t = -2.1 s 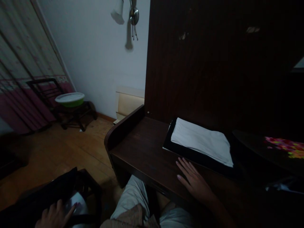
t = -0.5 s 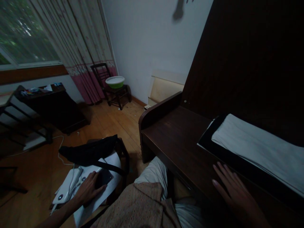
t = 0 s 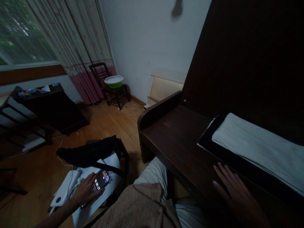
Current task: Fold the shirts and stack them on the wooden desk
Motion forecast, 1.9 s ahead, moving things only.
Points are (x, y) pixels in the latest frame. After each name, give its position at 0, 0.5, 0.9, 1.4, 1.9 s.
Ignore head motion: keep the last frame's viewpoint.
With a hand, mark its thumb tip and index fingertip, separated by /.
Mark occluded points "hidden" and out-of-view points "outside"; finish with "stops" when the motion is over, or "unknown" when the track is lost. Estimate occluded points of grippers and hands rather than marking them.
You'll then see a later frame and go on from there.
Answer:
right hand: (222, 189)/(210, 182) (218, 188)/(212, 169) (220, 189)/(212, 171) stops

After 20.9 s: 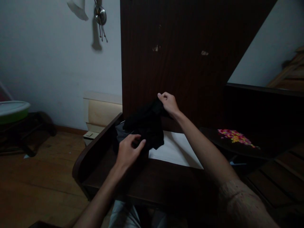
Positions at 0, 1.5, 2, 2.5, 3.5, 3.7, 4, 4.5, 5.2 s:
plain black shirt: (144, 124) (151, 135) (148, 135) (147, 123) hidden hidden (147, 113) (163, 113) (142, 125)
right hand: (157, 93)/(160, 101) (143, 132)/(142, 124) (153, 124)/(149, 121) (145, 102)/(149, 99) (144, 127)/(147, 127) (152, 114)/(154, 119) (158, 87)/(161, 91) (156, 88)/(152, 90) (162, 129)/(160, 130)

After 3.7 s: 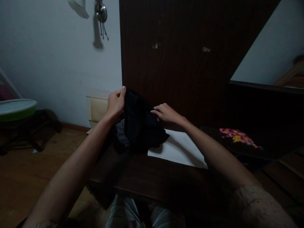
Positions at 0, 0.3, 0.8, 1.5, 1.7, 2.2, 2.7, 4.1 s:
plain black shirt: (138, 120) (137, 112) (151, 112) (138, 123) (124, 141) stops
black shirt with yellow print: hidden (154, 138) (154, 138) (153, 136) (170, 115) (135, 114) (137, 123) (138, 128)
left hand: (125, 87)/(123, 99) (120, 84)/(115, 95) (150, 119)/(140, 99) (136, 129)/(136, 122) (133, 128)/(133, 122) (133, 119)/(127, 112) (121, 101)/(117, 95) unknown
right hand: (151, 112)/(153, 117) (157, 86)/(160, 89) (155, 87)/(151, 88) (161, 128)/(160, 128) (174, 97)/(172, 98) (147, 101)/(148, 103) (143, 108)/(140, 108) (175, 156)/(174, 154)

